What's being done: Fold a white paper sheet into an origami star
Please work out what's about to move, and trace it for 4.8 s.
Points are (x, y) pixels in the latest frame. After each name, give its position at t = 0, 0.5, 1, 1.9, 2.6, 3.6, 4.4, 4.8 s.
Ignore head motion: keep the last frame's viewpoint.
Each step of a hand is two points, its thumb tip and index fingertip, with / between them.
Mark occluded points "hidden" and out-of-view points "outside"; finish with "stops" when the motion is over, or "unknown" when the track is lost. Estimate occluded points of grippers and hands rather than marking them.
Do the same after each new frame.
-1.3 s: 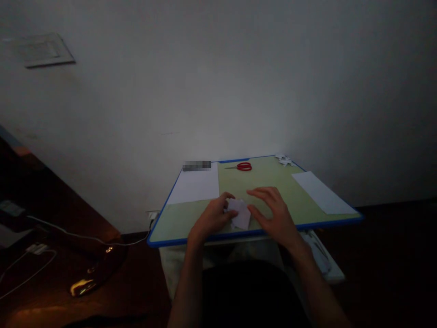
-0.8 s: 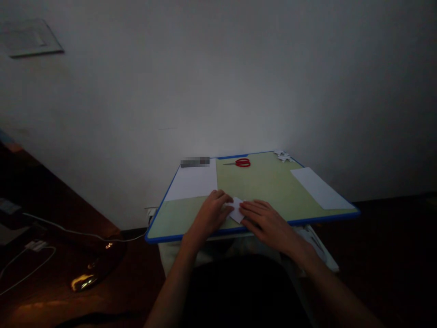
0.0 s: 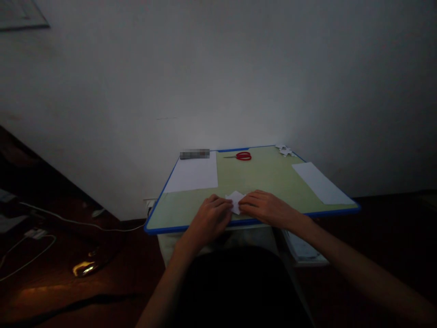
left hand: (231, 213)/(236, 208) (235, 213)/(236, 210) (230, 217)/(233, 216) (229, 213)/(233, 211) (229, 211)/(231, 212) (227, 205)/(231, 207) (226, 205)/(229, 207) (227, 205)/(231, 204)
right hand: (243, 213)/(238, 211) (241, 213)/(238, 211) (234, 215)/(232, 216) (236, 214)/(228, 212) (242, 211)/(238, 211) (247, 211)/(237, 202) (242, 214)/(231, 207) (248, 208)/(246, 211)

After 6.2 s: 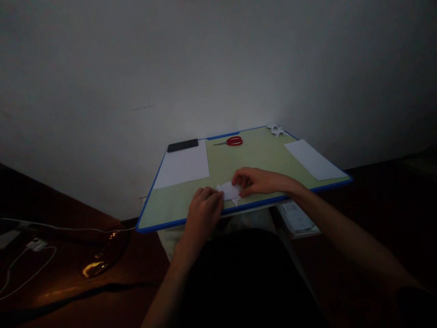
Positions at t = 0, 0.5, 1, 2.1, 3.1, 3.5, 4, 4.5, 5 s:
folded white origami paper: (229, 191) (228, 191) (224, 183) (223, 152) (230, 154) (227, 155) (234, 156) (237, 156) (238, 156)
left hand: (221, 198)/(225, 196) (218, 199)/(219, 195) (219, 196)/(218, 197) (214, 166)/(200, 154) (221, 167)/(222, 167) (216, 169)/(217, 164) (222, 168)/(217, 161) (225, 168)/(221, 160) (229, 169)/(225, 162)
right hand: (242, 195)/(234, 188) (238, 196)/(242, 194) (235, 189)/(238, 186) (245, 163)/(251, 158) (254, 166)/(261, 163) (257, 166)/(259, 163) (265, 165)/(260, 170) (268, 164)/(261, 173) (261, 164)/(261, 173)

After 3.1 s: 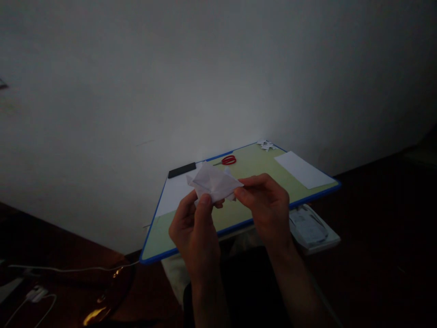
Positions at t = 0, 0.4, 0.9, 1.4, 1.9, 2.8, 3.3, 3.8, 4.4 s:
folded white origami paper: (214, 182) (212, 183) (218, 183) (220, 183) (221, 182) (228, 181) (227, 179) (222, 179) (223, 179)
left hand: (208, 194)/(209, 193) (205, 195)/(205, 191) (210, 194)/(205, 189) (212, 194)/(208, 188) (214, 195)/(212, 189) (222, 194)/(220, 192) (223, 194)/(220, 191) (220, 192)/(216, 193) (218, 191)/(222, 195)
right hand: (235, 190)/(240, 186) (236, 189)/(239, 186) (245, 187)/(241, 192) (247, 186)/(242, 195) (240, 187)/(243, 194) (242, 184)/(247, 196) (231, 192)/(236, 185) (228, 188)/(230, 187) (223, 195)/(234, 180)

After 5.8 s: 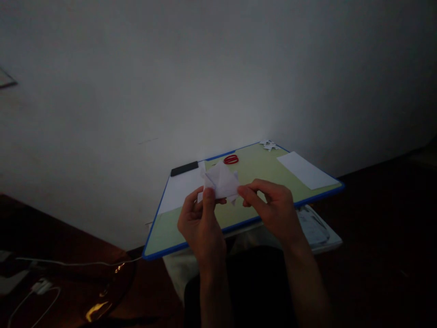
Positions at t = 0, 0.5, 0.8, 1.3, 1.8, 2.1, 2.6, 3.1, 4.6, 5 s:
folded white origami paper: (221, 181) (237, 205) (234, 203) (233, 204) (233, 205) (233, 205) (234, 205) (234, 206) (231, 212) (232, 210)
left hand: (211, 187)/(208, 187) (231, 197)/(230, 197) (226, 200)/(221, 195) (232, 214)/(235, 212) (245, 237)/(239, 213) (249, 235)/(236, 208) (248, 231)/(236, 209) (246, 229)/(236, 208) (224, 220)/(233, 207) (227, 220)/(236, 208)
right hand: (238, 188)/(241, 202) (248, 194)/(248, 193) (239, 203)/(241, 194) (242, 196)/(238, 193) (248, 193)/(246, 195) (235, 199)/(231, 195) (237, 198)/(237, 195) (236, 200)/(233, 193) (241, 219)/(234, 216) (239, 217)/(236, 216)

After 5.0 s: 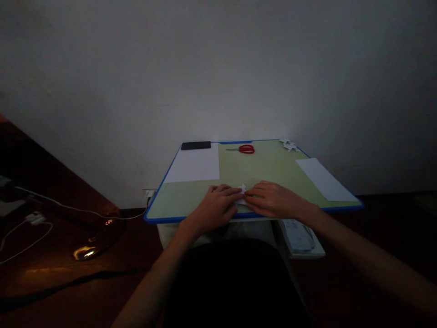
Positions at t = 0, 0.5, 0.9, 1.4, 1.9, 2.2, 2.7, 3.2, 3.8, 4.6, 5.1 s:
folded white origami paper: (242, 197) (242, 193) (242, 193) (238, 194) (238, 194) (239, 193) (242, 192) (240, 193) (235, 191) (257, 198) (262, 205)
left hand: (235, 205)/(246, 195) (242, 201)/(244, 197) (239, 200)/(242, 194) (230, 201)/(230, 204) (228, 199)/(229, 202) (231, 197)/(240, 191) (238, 195)/(242, 191) (233, 194)/(241, 191) (238, 195)/(232, 184) (258, 199)/(257, 180) (262, 198)/(259, 184)
right hand: (248, 205)/(244, 204) (247, 203)/(243, 201) (247, 197)/(245, 199) (246, 203)/(241, 200) (245, 194)/(245, 195) (247, 194)/(245, 192) (247, 195)/(244, 197) (244, 194)/(240, 193) (240, 198)/(242, 195) (260, 181)/(259, 174) (264, 188)/(265, 187)

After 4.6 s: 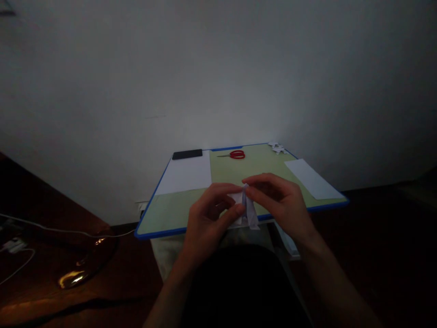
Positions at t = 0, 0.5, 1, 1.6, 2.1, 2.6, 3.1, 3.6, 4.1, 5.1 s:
folded white origami paper: (244, 207) (246, 214) (249, 220) (248, 217) (245, 212) (242, 215) (242, 210) (242, 215) (242, 216) (237, 212)
left hand: (245, 208)/(242, 189) (246, 206)/(243, 193) (246, 210)/(249, 201) (240, 211)/(251, 201) (239, 212)/(242, 194) (244, 219)/(234, 195) (240, 215)/(239, 215) (234, 215)/(239, 215) (234, 215)/(238, 218) (234, 210)/(238, 208)
right hand: (245, 190)/(244, 183) (248, 197)/(248, 196) (252, 197)/(249, 201) (250, 197)/(247, 197) (246, 200)/(244, 199) (249, 196)/(246, 199) (249, 193)/(251, 190) (248, 195)/(245, 195) (247, 197)/(246, 196) (239, 208)/(237, 201)

